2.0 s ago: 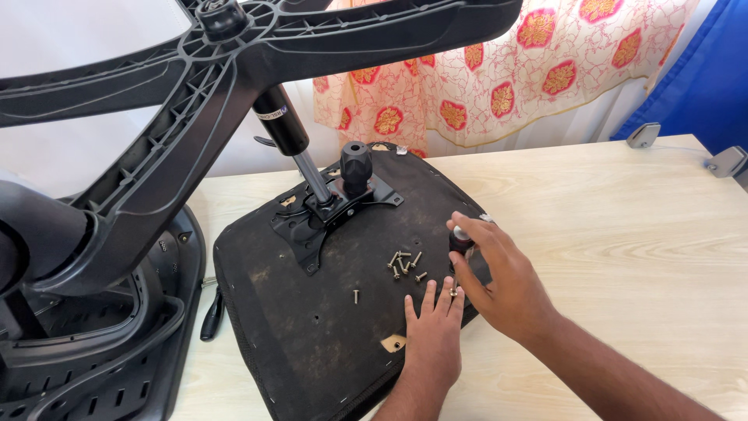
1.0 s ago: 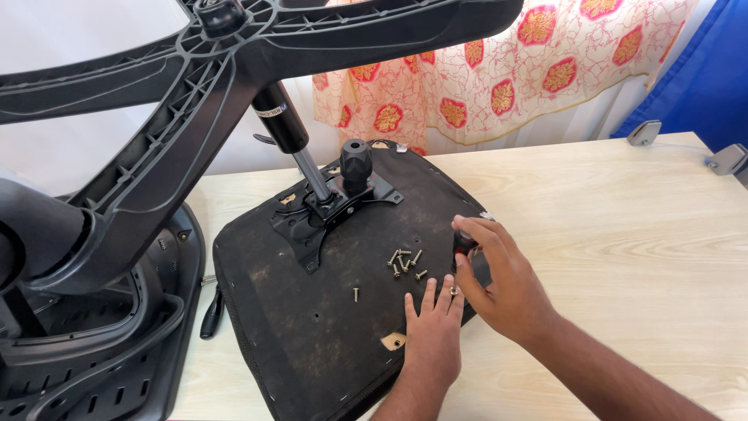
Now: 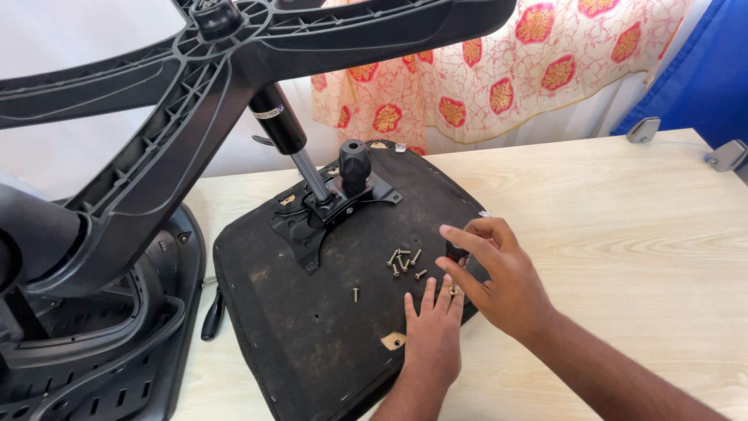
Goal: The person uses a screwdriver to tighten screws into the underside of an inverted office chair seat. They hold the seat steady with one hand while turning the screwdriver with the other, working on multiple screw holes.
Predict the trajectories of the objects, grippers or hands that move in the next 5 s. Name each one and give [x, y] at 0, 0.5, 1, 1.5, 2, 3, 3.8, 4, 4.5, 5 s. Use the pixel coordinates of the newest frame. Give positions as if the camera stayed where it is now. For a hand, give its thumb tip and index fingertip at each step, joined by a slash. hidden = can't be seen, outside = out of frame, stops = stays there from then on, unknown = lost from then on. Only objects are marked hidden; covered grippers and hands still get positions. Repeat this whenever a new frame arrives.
right hand: [442, 266]/[442, 224] [456, 259]/[460, 214] [459, 263]/[453, 221] [439, 268]/[444, 221] [450, 256]/[457, 213] [446, 269]/[448, 227] [443, 264]/[447, 222] [466, 256]/[460, 218] [457, 264]/[460, 218] [460, 263]/[452, 228]

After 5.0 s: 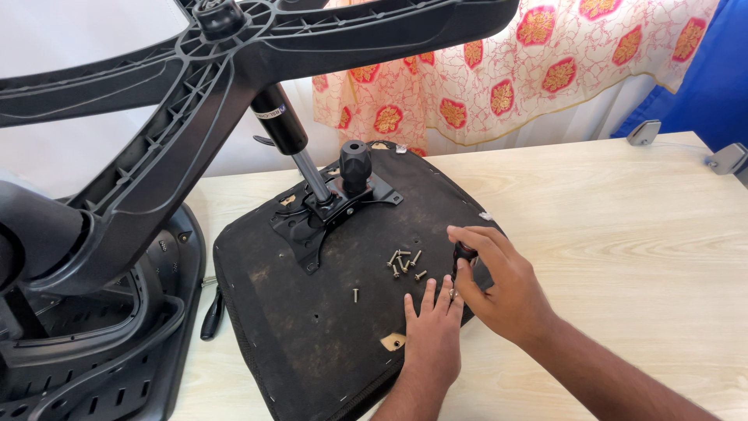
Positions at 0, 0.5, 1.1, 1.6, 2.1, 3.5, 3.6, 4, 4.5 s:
black and red screwdriver: [462, 255] [473, 248] [476, 248] [467, 253] [468, 254] [468, 263] stops
right hand: [462, 264]/[454, 229] [472, 250]/[467, 216] [476, 249]/[472, 215] [469, 258]/[458, 227] [470, 260]/[461, 228] [467, 275]/[459, 231] [452, 282]/[446, 245] [473, 277]/[458, 239] [468, 279]/[462, 238]

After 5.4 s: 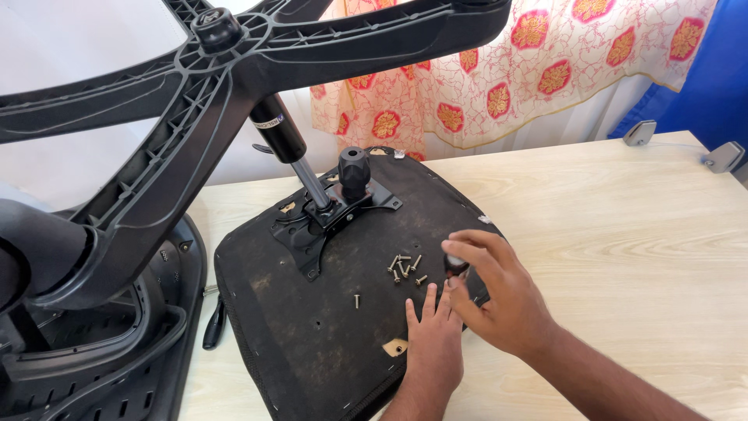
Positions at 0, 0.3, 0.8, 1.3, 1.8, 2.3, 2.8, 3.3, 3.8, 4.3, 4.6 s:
black and red screwdriver: [455, 264] [459, 257] [459, 259] [463, 262] [460, 259] [463, 257] [458, 262] [461, 262] [465, 257] [463, 248] [461, 259]
right hand: [458, 283]/[453, 247] [460, 276]/[461, 234] [465, 274]/[458, 238] [446, 274]/[446, 234] [449, 274]/[454, 229] [467, 273]/[466, 232] [459, 279]/[454, 241] [447, 276]/[456, 232] [451, 268]/[454, 228] [462, 265]/[466, 218] [461, 271]/[457, 231]

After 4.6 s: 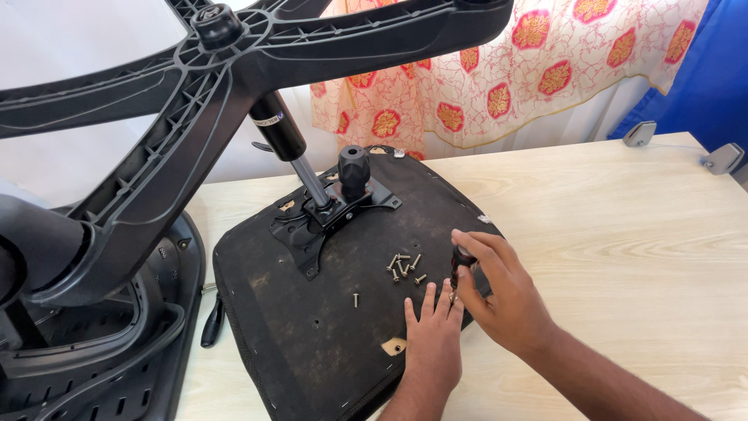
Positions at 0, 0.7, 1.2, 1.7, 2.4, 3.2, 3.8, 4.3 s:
right hand: [461, 271]/[457, 232] [476, 260]/[474, 220] [446, 273]/[450, 235] [441, 278]/[447, 237] [461, 277]/[460, 236] [454, 280]/[452, 244] [450, 273]/[452, 231] [454, 273]/[452, 230]

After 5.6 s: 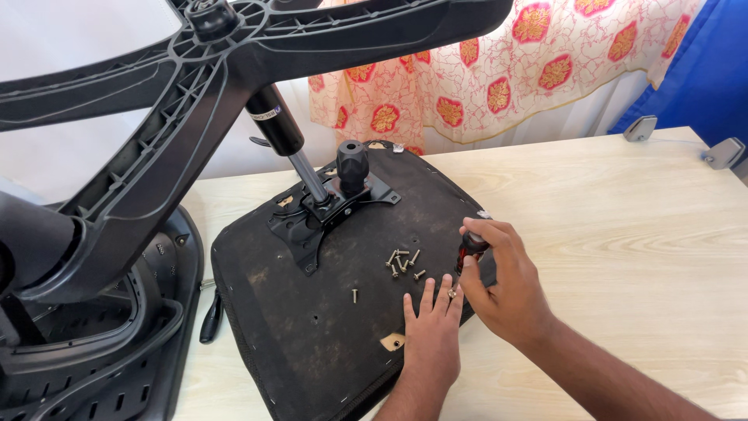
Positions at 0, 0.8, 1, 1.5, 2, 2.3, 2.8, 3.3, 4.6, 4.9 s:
black and red screwdriver: [469, 249] [469, 246] [469, 245] [476, 244] [476, 245] [471, 247] [472, 249] [468, 263] [454, 259] [457, 264]
right hand: [470, 259]/[471, 221] [459, 258]/[471, 219] [461, 256]/[471, 218] [468, 252]/[482, 214] [471, 251]/[484, 214] [467, 253]/[480, 217] [469, 256]/[480, 219] [471, 269]/[469, 234] [442, 272]/[447, 236] [452, 280]/[448, 242]

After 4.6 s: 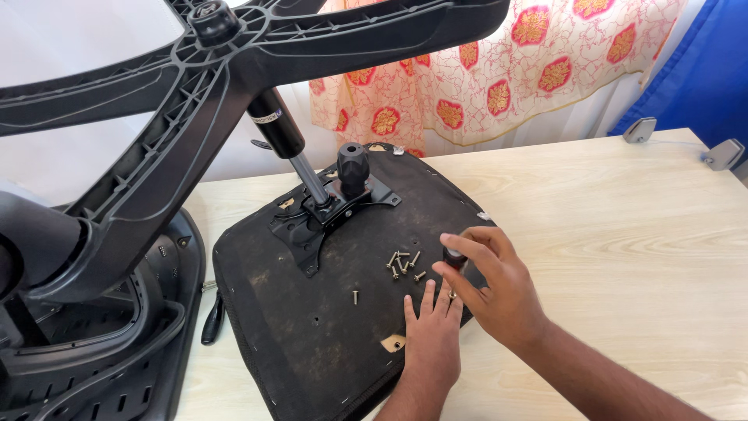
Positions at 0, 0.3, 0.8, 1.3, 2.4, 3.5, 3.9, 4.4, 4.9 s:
black and red screwdriver: [453, 260] [457, 264] [457, 270] [457, 256] [459, 262] [462, 263] [474, 254] [465, 257] [456, 259]
right hand: [442, 273]/[447, 236] [452, 280]/[448, 242] [440, 284]/[440, 243] [449, 274]/[456, 235] [447, 280]/[453, 237] [463, 276]/[452, 236] [473, 262]/[470, 223] [463, 267]/[459, 231] [455, 270]/[446, 228]

